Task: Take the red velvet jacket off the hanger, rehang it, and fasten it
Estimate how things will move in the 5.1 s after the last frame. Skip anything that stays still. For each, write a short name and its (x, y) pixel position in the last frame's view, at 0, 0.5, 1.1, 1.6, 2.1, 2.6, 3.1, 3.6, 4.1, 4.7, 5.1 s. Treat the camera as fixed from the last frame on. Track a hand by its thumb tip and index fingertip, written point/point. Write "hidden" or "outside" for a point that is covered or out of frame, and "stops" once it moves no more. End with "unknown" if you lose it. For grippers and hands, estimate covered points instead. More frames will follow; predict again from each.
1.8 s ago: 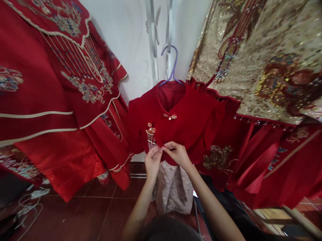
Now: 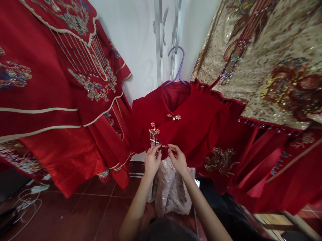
red velvet jacket: (175, 127) (175, 127) (175, 127) (174, 127) (174, 127) (175, 128) (175, 128) (174, 127) (175, 127) (176, 127) (174, 117)
left hand: (160, 151)/(162, 145) (162, 149)/(161, 148) (163, 149)/(161, 149) (163, 150)/(160, 149) (163, 150)/(160, 150) (155, 136)/(155, 134) (154, 131)/(156, 129) (155, 127)/(158, 128) (174, 120)/(175, 115) (174, 116)/(173, 115) (156, 110)/(157, 98)
right hand: (169, 149)/(168, 145) (167, 149)/(168, 147) (166, 149)/(167, 147) (165, 150)/(166, 148) (165, 150)/(166, 149) (171, 155)/(172, 153) (170, 156)/(171, 154) (168, 156)/(168, 154) (175, 159)/(177, 158) (185, 152)/(183, 151) (184, 111)/(192, 95)

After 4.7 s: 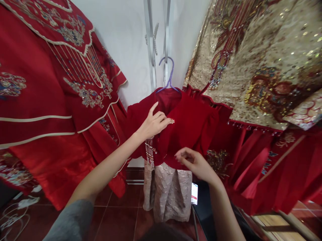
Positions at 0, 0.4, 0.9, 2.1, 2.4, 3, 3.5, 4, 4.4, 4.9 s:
red velvet jacket: (170, 131) (168, 121) (169, 113) (121, 140) (125, 149) (143, 151) (125, 154) (148, 165) (160, 174) (156, 161)
pale pink brocade dress: (170, 191) (170, 191) (170, 191) (170, 164) (172, 166) (177, 168) (168, 173) (186, 185) (197, 183) (194, 184)
left hand: (167, 121)/(166, 120) (150, 115)/(151, 104) (143, 108)/(141, 110) (123, 119)/(122, 118) (143, 116)/(143, 114) (140, 106)/(140, 105) (126, 122)/(125, 123) (157, 125)/(156, 126) (176, 133)/(177, 135) (167, 138)/(168, 139)
right hand: (178, 155)/(177, 155) (176, 116)/(182, 101) unknown

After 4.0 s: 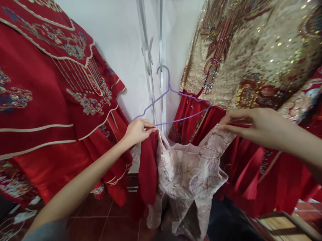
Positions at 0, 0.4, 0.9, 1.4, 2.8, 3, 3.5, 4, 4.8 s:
red velvet jacket: (148, 169) (160, 177) (155, 165) (151, 182) (121, 160) (123, 158) (125, 164) (125, 148) (119, 152)
pale pink brocade dress: (186, 187) (197, 185) (193, 185) (190, 184) (172, 173) (172, 173) (174, 175) (170, 173) (173, 171)
left hand: (155, 129)/(155, 130) (174, 136)/(175, 138) (165, 142)/(167, 143) (171, 147)/(172, 148) (125, 127)/(124, 128) (126, 125)/(125, 125) (125, 129)/(124, 130) (133, 113)/(133, 113) (115, 115)/(111, 114)
right hand: (221, 128)/(222, 130) (217, 127)/(220, 130) (230, 120)/(236, 123) (212, 109)/(215, 110) (195, 101)/(194, 102) (195, 101)/(195, 102) (194, 101)/(194, 103) (196, 100)/(197, 102) (190, 104)/(191, 106)

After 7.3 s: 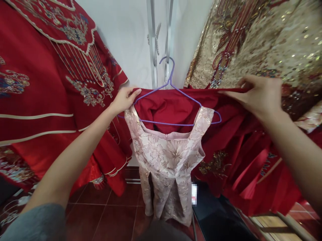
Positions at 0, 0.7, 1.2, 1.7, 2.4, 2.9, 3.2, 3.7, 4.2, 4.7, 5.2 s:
red velvet jacket: (174, 112) (171, 116) (172, 114) (171, 115) (169, 116) (167, 113) (170, 132) stops
left hand: (142, 90)/(142, 95) (127, 108)/(125, 107) (135, 97)/(132, 96) (144, 108)/(142, 108) (145, 113)/(141, 116) (143, 104)/(140, 106) (166, 107)/(162, 105) (171, 123)/(165, 120) (169, 124)/(169, 122) (172, 126)/(171, 123) (175, 123)/(171, 123)
right hand: (221, 93)/(233, 93) (207, 108)/(207, 107) (218, 107)/(219, 107) (214, 111)/(216, 107) (173, 115)/(175, 119) (182, 120)/(186, 123) (172, 123)/(178, 127) (178, 124)/(178, 118) (175, 124)/(174, 121) (174, 122)/(174, 119) (173, 122)/(176, 117)

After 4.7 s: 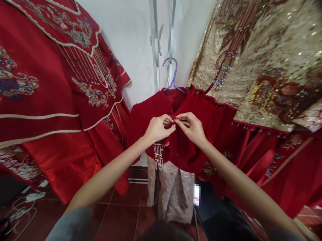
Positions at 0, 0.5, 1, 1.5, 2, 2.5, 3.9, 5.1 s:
left hand: (174, 126)/(173, 123) (177, 123)/(174, 123) (179, 123)/(173, 123) (176, 123)/(174, 124) (174, 118)/(174, 121) (170, 121)/(179, 122) (159, 135)/(156, 131) (161, 151)/(160, 148)
right hand: (177, 121)/(176, 119) (176, 122)/(179, 117) (176, 122)/(178, 116) (176, 123)/(179, 115) (169, 142)/(181, 124) (182, 146)/(184, 141) (161, 132)/(162, 131) (167, 151)/(167, 148)

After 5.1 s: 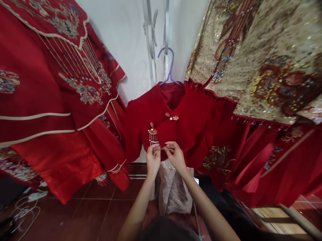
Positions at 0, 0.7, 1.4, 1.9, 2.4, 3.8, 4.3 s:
left hand: (160, 148)/(159, 145) (161, 149)/(159, 147) (163, 149)/(161, 147) (162, 149)/(161, 146) (149, 145)/(148, 142) (160, 144)/(158, 144) (154, 130)/(154, 129)
right hand: (165, 147)/(165, 145) (165, 149)/(164, 146) (166, 145)/(164, 144) (165, 146)/(164, 145) (178, 143)/(176, 140) (167, 151)/(167, 149) (171, 156)/(170, 152)

